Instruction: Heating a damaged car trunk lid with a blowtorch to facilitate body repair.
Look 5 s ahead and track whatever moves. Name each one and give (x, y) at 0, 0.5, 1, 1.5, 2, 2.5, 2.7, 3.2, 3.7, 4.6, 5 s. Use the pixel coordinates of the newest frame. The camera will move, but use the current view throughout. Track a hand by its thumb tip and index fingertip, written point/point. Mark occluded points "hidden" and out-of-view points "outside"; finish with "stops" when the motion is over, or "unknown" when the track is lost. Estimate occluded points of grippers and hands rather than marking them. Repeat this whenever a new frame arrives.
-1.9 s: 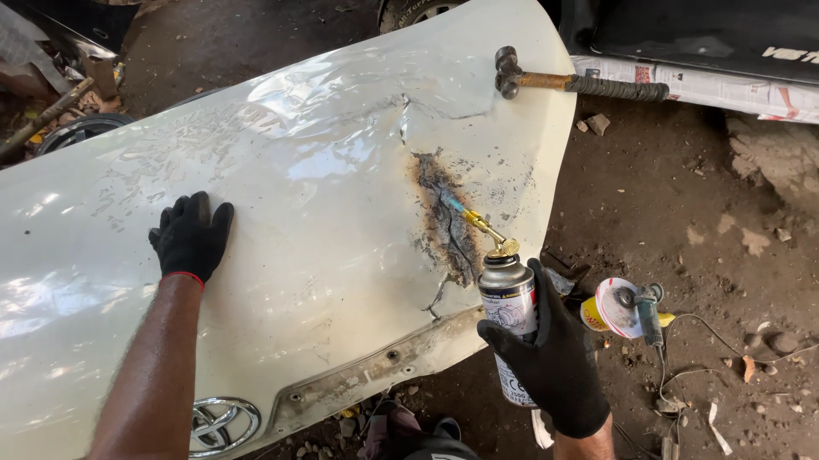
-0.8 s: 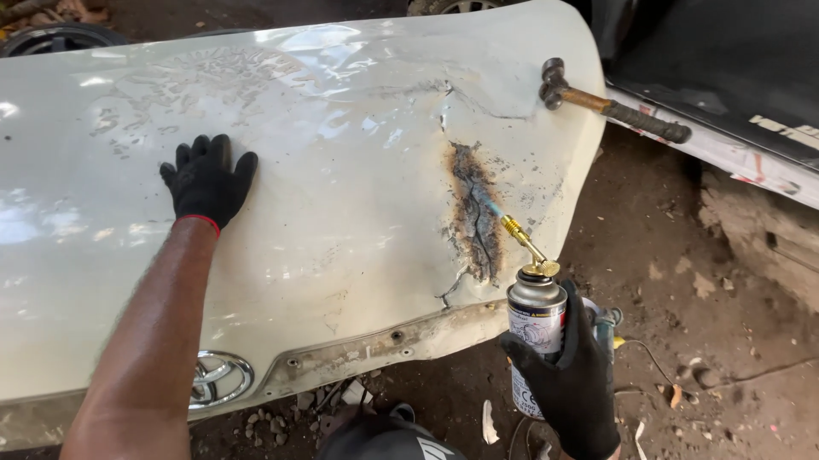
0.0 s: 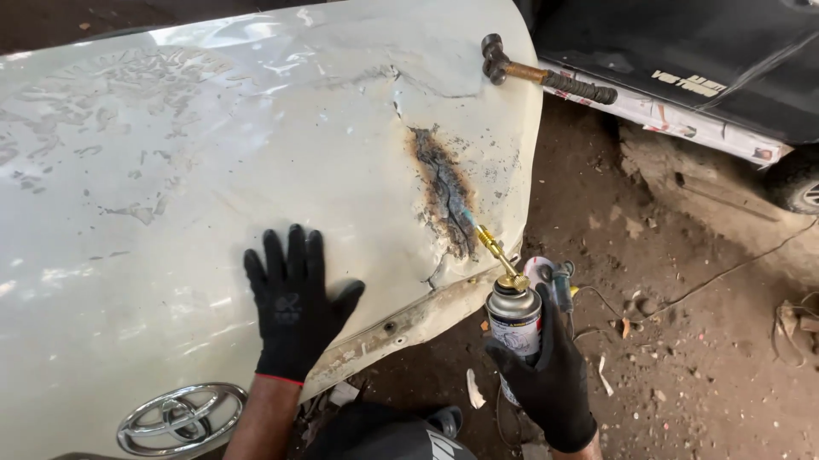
butane canister blowtorch with brass nozzle: (514, 327) (523, 322) (527, 309) (501, 322) (508, 319) (517, 316) (531, 312) (523, 300) (522, 291) (521, 288) (520, 280)
left hand: (355, 281)/(309, 233) (380, 287)/(338, 239) (380, 287)/(340, 241) (376, 284)/(340, 240) stops
right hand: (491, 345)/(537, 289) (499, 341)/(547, 279) (501, 328)/(546, 263) (474, 338)/(515, 280) (479, 335)/(516, 285) (491, 331)/(525, 283) (503, 328)/(542, 275) (497, 321)/(534, 261) (498, 308)/(531, 249) (496, 305)/(534, 242) (498, 299)/(533, 240)

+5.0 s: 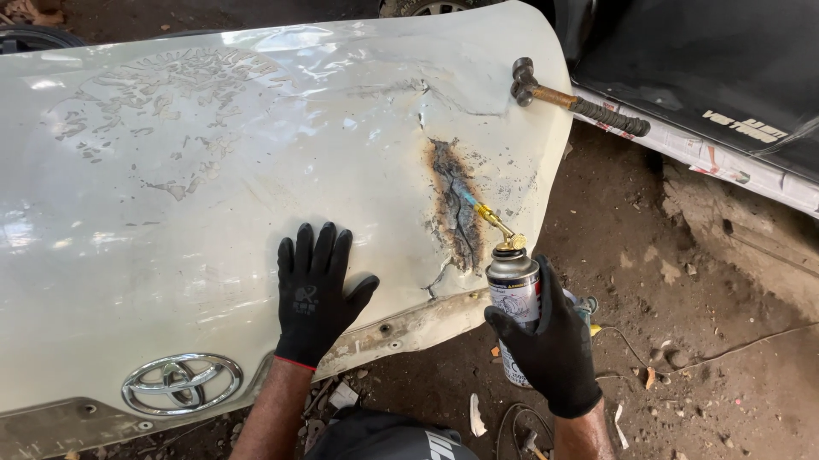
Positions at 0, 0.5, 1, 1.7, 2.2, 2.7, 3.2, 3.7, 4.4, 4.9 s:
butane canister blowtorch with brass nozzle: (514, 296) (512, 301) (515, 308) (514, 317) (520, 322) (520, 326) (519, 329) (518, 332) (516, 335) (514, 339)
right hand: (489, 312)/(535, 258) (487, 315)/(535, 261) (488, 323)/(535, 269) (489, 334)/(530, 280) (491, 340)/(539, 282) (493, 343)/(541, 288) (492, 345)/(535, 290) (492, 348)/(544, 290) (490, 354)/(546, 292) (487, 357)/(535, 298)

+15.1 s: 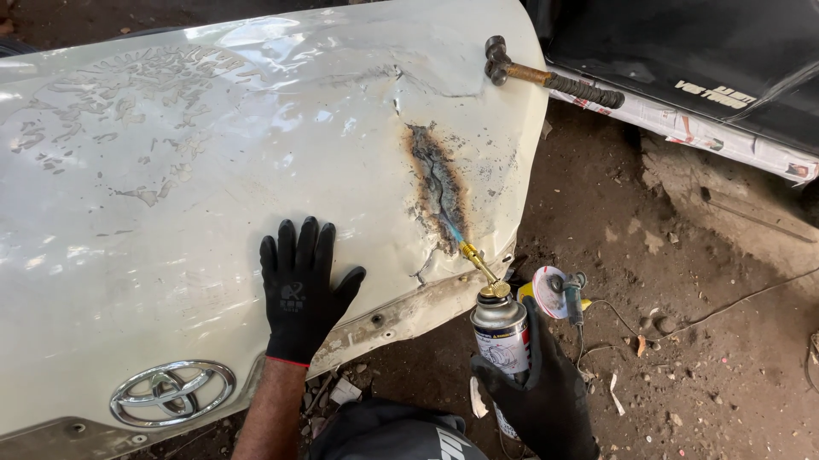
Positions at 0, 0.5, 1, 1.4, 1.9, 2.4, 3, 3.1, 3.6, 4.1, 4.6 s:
right hand: (472, 360)/(531, 297) (476, 363)/(530, 301) (478, 365)/(534, 303) (479, 366)/(532, 305) (478, 367)/(536, 303) (477, 368)/(529, 308) (479, 370)/(531, 310) (479, 372)/(532, 310) (480, 372)/(530, 312) (478, 372)/(525, 314) (478, 372)/(522, 315)

